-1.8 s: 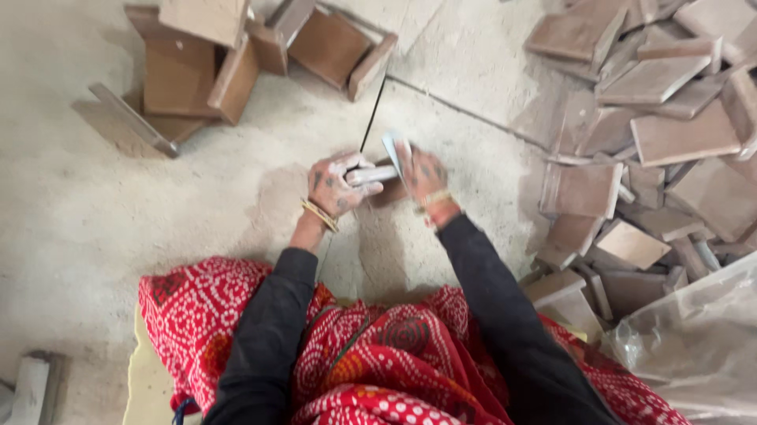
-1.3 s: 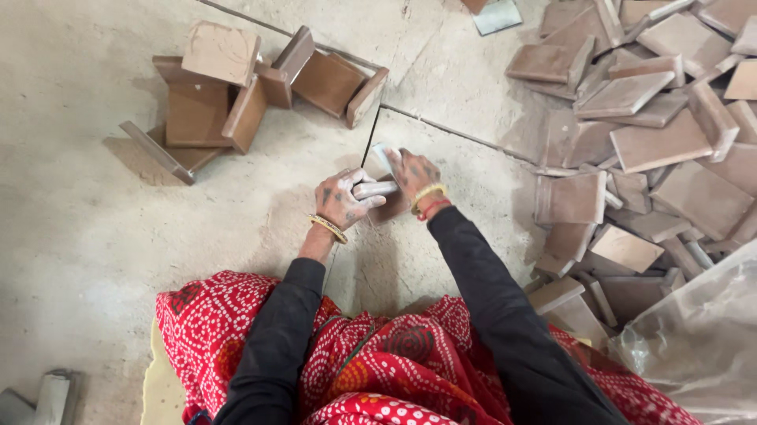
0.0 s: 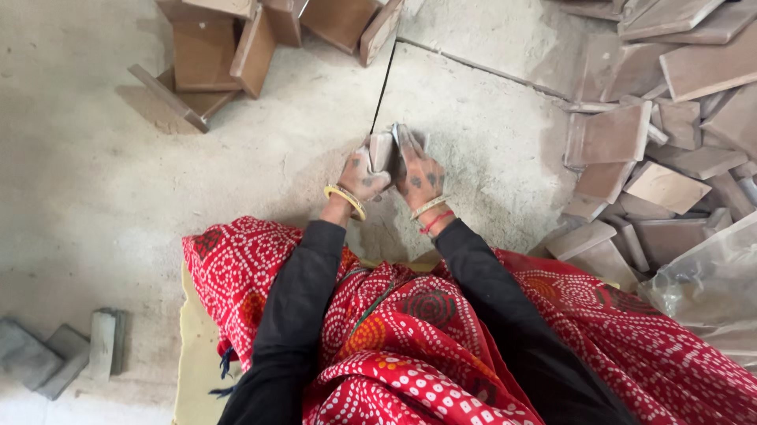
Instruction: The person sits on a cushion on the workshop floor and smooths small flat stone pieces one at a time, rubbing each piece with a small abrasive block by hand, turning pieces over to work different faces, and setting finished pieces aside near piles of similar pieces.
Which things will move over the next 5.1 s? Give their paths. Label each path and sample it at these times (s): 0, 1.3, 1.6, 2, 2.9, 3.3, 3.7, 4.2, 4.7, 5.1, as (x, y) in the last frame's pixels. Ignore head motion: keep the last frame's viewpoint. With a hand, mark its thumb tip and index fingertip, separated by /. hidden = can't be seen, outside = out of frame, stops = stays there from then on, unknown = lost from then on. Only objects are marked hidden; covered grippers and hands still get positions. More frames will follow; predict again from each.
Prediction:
brown L-shaped stone piece: (381, 155) (386, 154) (401, 157) (410, 152) (429, 112) (420, 102) (423, 103) (432, 99) (435, 140) (417, 145)
pale blue abrasive pad: (396, 136) (401, 134) (414, 135) (427, 133) (450, 102) (448, 88) (444, 69) (454, 84) (450, 107) (447, 127)
left hand: (387, 174)/(387, 149) (387, 172)/(387, 151) (398, 173)/(400, 143) (404, 168)/(401, 142) (428, 126)/(426, 90) (426, 116)/(421, 77) (427, 118)/(426, 78) (437, 106)/(431, 64) (440, 157)/(408, 82) (408, 181)/(385, 124)
right hand: (398, 169)/(401, 129) (406, 161)/(401, 125) (417, 161)/(411, 128) (431, 160)/(428, 133) (447, 118)/(450, 103) (434, 91)/(438, 75) (439, 89)/(442, 70) (423, 94)/(426, 71) (455, 136)/(459, 110) (450, 148)/(455, 115)

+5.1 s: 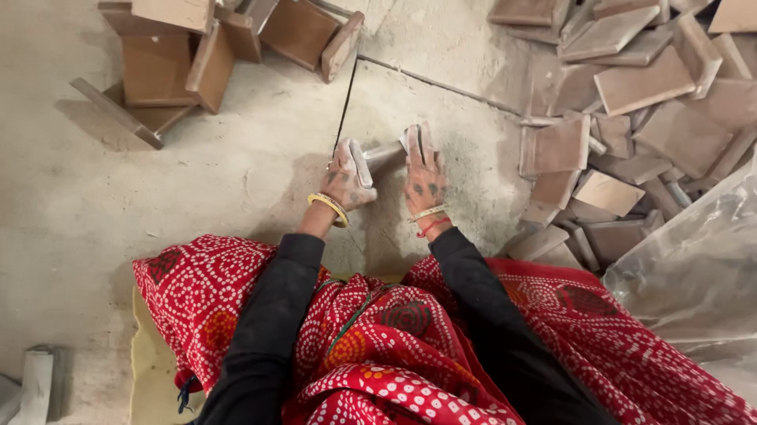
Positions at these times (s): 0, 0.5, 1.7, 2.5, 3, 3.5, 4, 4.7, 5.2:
brown L-shaped stone piece: (381, 158) (390, 158) (406, 172) (373, 171) (357, 170) (358, 172) (363, 169) (360, 171) (355, 173)
pale blue abrasive pad: (408, 141) (373, 160) (393, 172) (365, 171) (363, 153) (372, 140) (380, 166) (380, 152) (377, 153)
left hand: (374, 193)/(349, 138) (380, 188)/(363, 152) (387, 195)/(377, 157) (357, 154)/(329, 144) (345, 155)/(330, 150) (344, 151)/(328, 147) stops
right hand: (412, 161)/(415, 129) (398, 182)/(381, 144) (406, 194)/(408, 157) (370, 195)/(370, 162) (362, 169)/(373, 140) (374, 160)/(379, 144) (391, 201)/(382, 176) (384, 192)/(379, 158) (382, 199)/(382, 163)

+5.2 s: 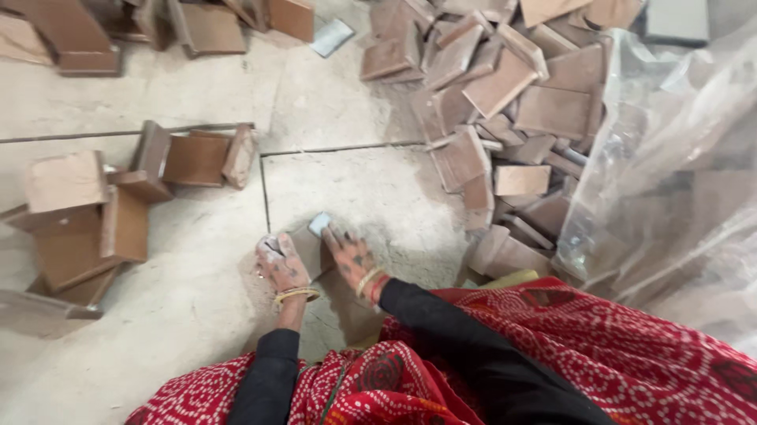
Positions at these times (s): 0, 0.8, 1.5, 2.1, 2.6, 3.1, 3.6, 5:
brown L-shaped stone piece: (306, 251) (317, 244) (307, 253) (309, 247) (334, 253) (333, 252) (330, 256) (317, 244)
pale blue abrasive pad: (319, 224) (332, 233) (299, 215) (291, 227) (324, 211) (343, 206) (342, 215) (301, 202)
left hand: (283, 236)/(270, 241) (291, 233)/(277, 236) (274, 240)/(271, 237) (292, 232)/(278, 233) (330, 248)/(314, 243) (339, 271)/(326, 260) (347, 289)/(293, 253) (320, 249)/(307, 228)
right hand: (342, 262)/(327, 231) (354, 266)/(335, 236) (324, 256)/(307, 232) (322, 257)/(299, 240) (346, 244)/(324, 225) (358, 241)/(345, 218) (354, 240)/(351, 218) (334, 231)/(320, 211)

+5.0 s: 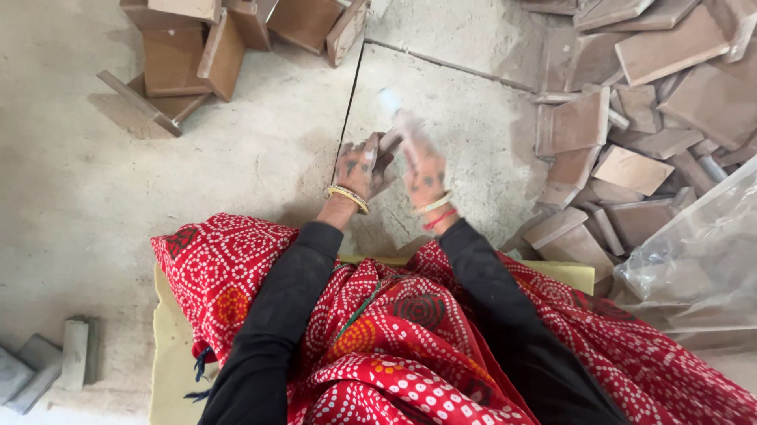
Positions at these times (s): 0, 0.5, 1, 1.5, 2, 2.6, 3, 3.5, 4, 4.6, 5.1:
brown L-shaped stone piece: (383, 156) (384, 143) (368, 153) (381, 156) (382, 158) (379, 166) (376, 175) (384, 141) (374, 149) (389, 155) (390, 147)
pale blue abrasive pad: (390, 103) (431, 136) (375, 108) (406, 106) (411, 115) (388, 124) (361, 113) (432, 108) (384, 97) (403, 103) (407, 106)
left hand: (384, 162)/(380, 136) (379, 152)/(365, 126) (376, 153)/(354, 124) (379, 160)/(360, 126) (377, 158)/(362, 121) (381, 159)/(378, 125) (375, 165)/(383, 140) (381, 148)/(370, 118) (384, 158)/(378, 125) (381, 173)/(383, 162) (378, 164)/(379, 142)
right hand: (409, 146)/(405, 118) (445, 163)/(443, 145) (396, 150)/(384, 117) (416, 159)/(411, 131) (429, 155)/(429, 138) (416, 153)/(393, 134) (396, 149)/(377, 129) (428, 152)/(429, 132) (393, 141)/(389, 119) (423, 149)/(407, 124) (422, 145)/(415, 122)

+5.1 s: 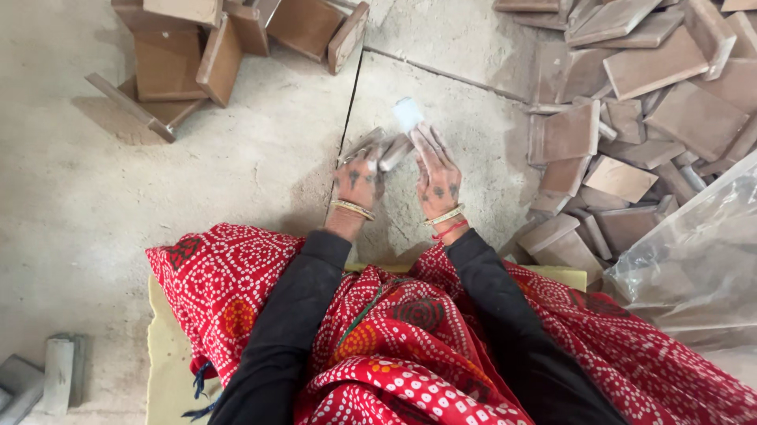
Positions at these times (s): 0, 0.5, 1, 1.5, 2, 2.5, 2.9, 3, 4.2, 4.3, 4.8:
brown L-shaped stone piece: (386, 153) (382, 160) (388, 165) (365, 131) (360, 136) (360, 137) (365, 140) (372, 140) (372, 142) (375, 141) (382, 151)
pale blue abrasive pad: (408, 114) (403, 139) (405, 146) (379, 145) (347, 149) (322, 136) (323, 121) (337, 141) (380, 137) (380, 140) (370, 109)
left hand: (373, 170)/(374, 149) (385, 182)/(369, 149) (381, 181)/(374, 154) (360, 141)/(345, 118) (310, 129)/(336, 116) (314, 129)/(337, 114) (332, 136)/(338, 120) (334, 138)/(345, 125) (332, 122)/(358, 114) (343, 123)/(358, 116) (389, 167)/(389, 150)
right hand: (421, 153)/(415, 131) (432, 174)/(413, 153) (435, 174)/(416, 158) (402, 180)/(393, 153) (361, 186)/(355, 163) (338, 172)/(330, 146) (340, 161)/(334, 134) (346, 180)/(339, 154) (385, 169)/(385, 144) (385, 173)/(386, 149) (394, 147)/(387, 126)

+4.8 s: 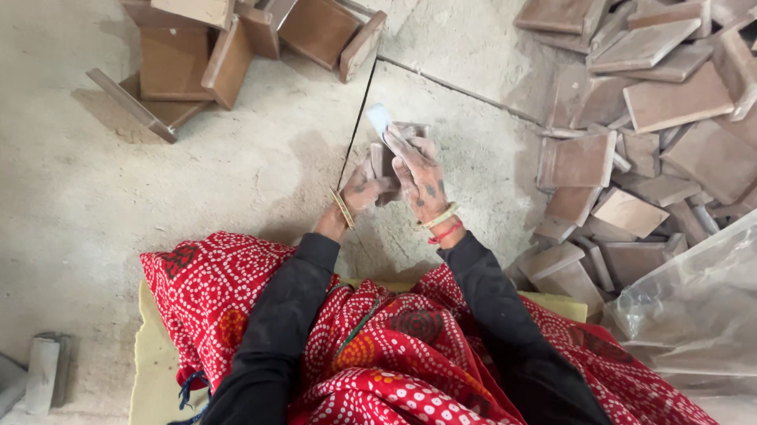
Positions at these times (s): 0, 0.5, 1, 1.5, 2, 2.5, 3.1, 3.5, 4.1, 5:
brown L-shaped stone piece: (388, 163) (386, 167) (395, 170) (384, 165) (389, 159) (390, 154) (374, 169) (373, 174) (357, 159) (355, 151)
pale blue abrasive pad: (380, 120) (379, 136) (413, 130) (397, 125) (405, 122) (382, 130) (392, 155) (389, 163) (349, 162) (354, 149)
left hand: (395, 180)/(396, 161) (389, 191)/(392, 174) (396, 198)/(399, 170) (386, 191)/(389, 166) (388, 188)/(390, 160) (390, 186)/(395, 166) (382, 166)/(381, 155) (372, 141)/(370, 149) (312, 130)/(328, 130) (301, 132)/(322, 131)
right hand: (401, 162)/(395, 139) (400, 180)/(395, 154) (424, 183)/(422, 151) (404, 168)/(401, 150) (406, 162)/(409, 135) (395, 172)/(396, 144) (393, 198)/(396, 166) (390, 202)/(393, 173) (375, 226)/(369, 193) (373, 202)/(365, 177)

